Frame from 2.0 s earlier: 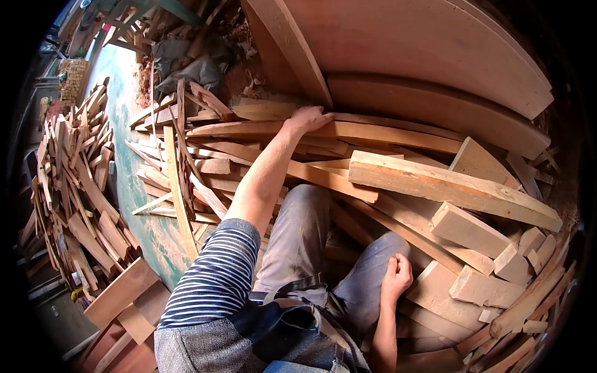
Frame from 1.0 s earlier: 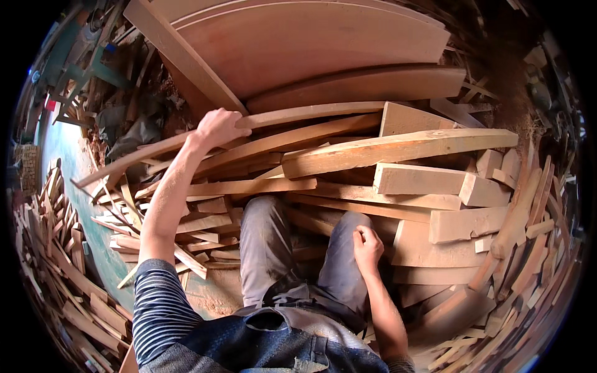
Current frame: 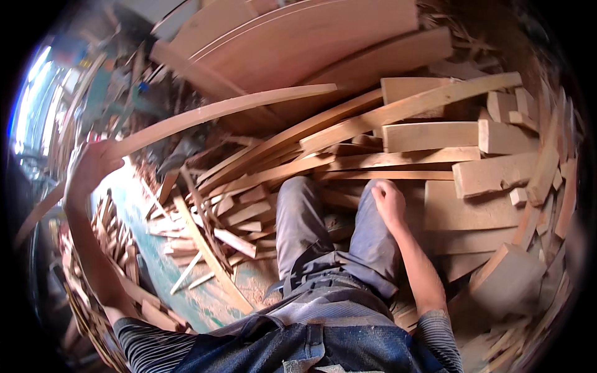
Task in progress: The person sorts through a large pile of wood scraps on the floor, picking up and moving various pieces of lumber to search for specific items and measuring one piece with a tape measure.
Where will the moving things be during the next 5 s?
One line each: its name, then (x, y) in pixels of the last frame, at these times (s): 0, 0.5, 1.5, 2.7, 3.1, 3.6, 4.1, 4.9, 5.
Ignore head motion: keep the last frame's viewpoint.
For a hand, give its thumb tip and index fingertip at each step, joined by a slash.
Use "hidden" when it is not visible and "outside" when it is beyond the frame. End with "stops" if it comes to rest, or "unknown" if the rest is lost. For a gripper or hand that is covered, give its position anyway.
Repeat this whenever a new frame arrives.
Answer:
long thin pale wood strip: (159, 131) (242, 220) (287, 202) (407, 205) (425, 204) (424, 180) (409, 198) (547, 175) (567, 217)
left hand: (124, 164)/(120, 154) (195, 246)/(191, 241) (293, 205)/(289, 196) (249, 198)/(249, 182) (251, 195)/(253, 181) (239, 213)/(230, 210) (274, 247)/(269, 251) (409, 235)/(416, 219) (448, 262)/(461, 231)
right hand: (374, 188)/(376, 186) (407, 129)/(400, 127) (437, 209)/(434, 188) (426, 208)/(422, 204) (437, 208)/(435, 206) (462, 183)/(460, 177) (386, 219)/(381, 218) (429, 239)/(446, 220) (492, 248)/(506, 238)

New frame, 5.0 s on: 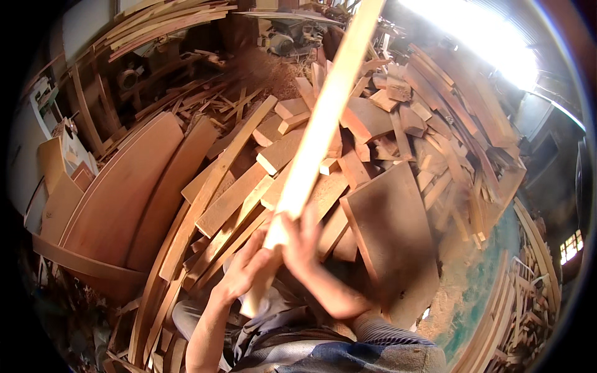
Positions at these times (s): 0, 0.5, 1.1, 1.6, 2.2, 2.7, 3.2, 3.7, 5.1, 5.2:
long thin pale wood strip: (319, 131) (390, 123) hidden hidden hidden hidden hidden hidden hidden hidden
long tapered plank with rough edge: (160, 256) (160, 256) (160, 256) (119, 265) (119, 272) (145, 286) stops
short thick reddish board: (89, 266) (89, 266) (89, 266) (89, 266) (89, 266) (81, 271) (67, 306) (147, 329) (185, 304) (187, 305)
left hand: (271, 251)/(269, 229) (199, 285)/(189, 278) (159, 290)/(148, 280) (150, 284)/(143, 281) (128, 279)/(124, 271) (99, 262)/(95, 279) (70, 298)/(66, 295) (122, 353)/(115, 334) (171, 326)/(170, 318) (173, 329)/(172, 320)
right hand: (283, 213)/(293, 197) (442, 113)/(439, 104) (262, 280)/(257, 272) (257, 281)/(254, 274) (255, 279)/(251, 274) (257, 279)/(253, 274) (251, 281)/(249, 275) (189, 281)/(183, 262) (222, 312)/(224, 310) (227, 311)/(228, 307)

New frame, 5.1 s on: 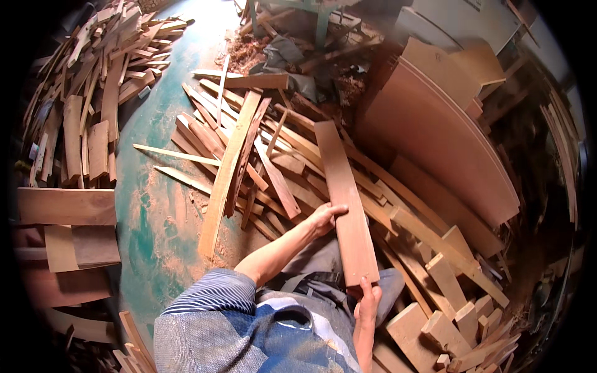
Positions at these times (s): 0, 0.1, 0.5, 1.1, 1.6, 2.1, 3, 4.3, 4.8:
long tapered plank with rough edge: (373, 170) (373, 170) (373, 170) (373, 170) (373, 170) (373, 179) (390, 190) (461, 126) (427, 212)
short thick reddish board: (347, 205) (346, 207) (323, 186) (273, 50) stops
thick curved pale plank: (452, 256) (452, 256) (452, 256) (452, 256) (452, 256) (452, 256) (452, 256) (449, 268) (460, 267)
left hand: (346, 207)/(351, 204) (344, 210)/(349, 206) (327, 189)/(325, 190) (327, 158)/(324, 142) (354, 182)/(358, 169) (360, 170)/(368, 167) (367, 175)/(373, 169) (428, 49)/(449, 55) (345, 146)/(355, 142)
right hand: (365, 278)/(362, 275) (364, 282)/(363, 278) (383, 293)/(378, 290) (398, 297)/(394, 295) (388, 300)/(388, 299) (380, 303)/(381, 303) (413, 246)/(424, 241) (395, 247)/(399, 242) (453, 233)/(443, 224)

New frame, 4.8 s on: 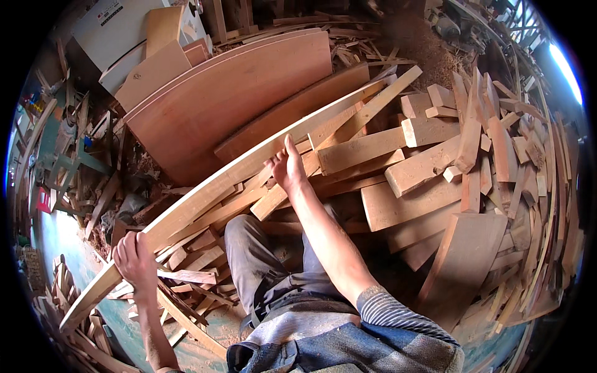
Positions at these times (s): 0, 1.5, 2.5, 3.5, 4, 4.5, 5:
long tapered plank with rough edge: (238, 171) (430, 191) (479, 170) (535, 199) (553, 287) (522, 259) (506, 212)
left hand: (140, 242)/(138, 234) (184, 280)/(177, 267) (377, 235)/(346, 210) (487, 261)/(499, 227) unknown
right hand: (289, 136)/(277, 143) (502, 158)/(484, 147) (539, 168)/(535, 162) (521, 218)/(509, 205) (546, 302)/(548, 272) (511, 275)/(504, 254) (431, 250)/(430, 246)

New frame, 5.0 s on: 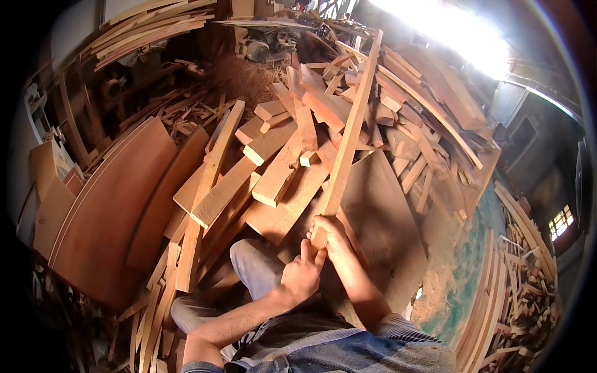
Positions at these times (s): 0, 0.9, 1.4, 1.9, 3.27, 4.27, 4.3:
long tapered plank with rough edge: (349, 145) (350, 152) (408, 148) hidden (439, 106) stops
thick curved pale plank: (205, 186) (205, 186) (205, 186) (194, 227) (168, 216) (199, 238) (199, 232)
left hand: (313, 270)/(321, 248) (306, 272)/(293, 250) (380, 255)/(371, 225) (182, 284)/(174, 281) (143, 271)/(142, 266) (214, 359)/(184, 333) (214, 358)/(183, 331)
right hand: (316, 218)/(316, 217) (317, 226)/(314, 224) (423, 167)/(409, 163) (401, 224)/(392, 221) (236, 261)/(236, 260) (210, 214)/(199, 217) (211, 208)/(200, 210)

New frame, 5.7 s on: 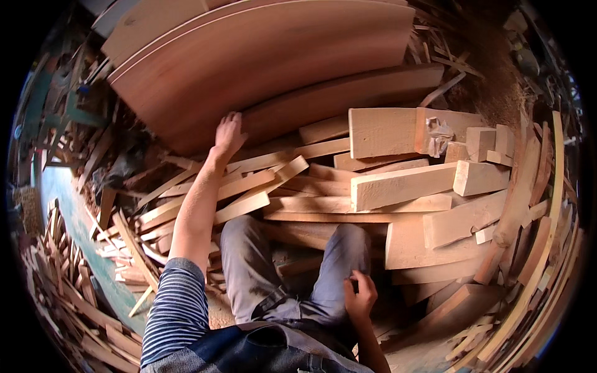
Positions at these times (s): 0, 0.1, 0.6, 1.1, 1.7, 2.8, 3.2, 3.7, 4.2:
wide curved reddish-brown board: (331, 98) (334, 97) (365, 108) outside outside hidden hidden hidden hidden
flat tan wood slat: (289, 155) (289, 155) (289, 155) (289, 155) (289, 155) (289, 155) (291, 153) (303, 122) (236, 212)
left hand: (244, 133)/(239, 116) (243, 132)/(238, 113) (244, 141)/(244, 130) (165, 304)/(155, 286) (177, 337)/(166, 313) (320, 199)/(311, 174) (266, 162)/(261, 155) (245, 135)/(244, 123) (145, 279)/(137, 257)
right hand: (348, 281)/(355, 273) (348, 282)/(355, 274) (346, 275)/(352, 268) (289, 201)/(276, 204) (273, 230)/(252, 219) (357, 286)/(362, 278) (355, 276)/(360, 268) (352, 273)/(357, 265) (296, 213)/(283, 213)

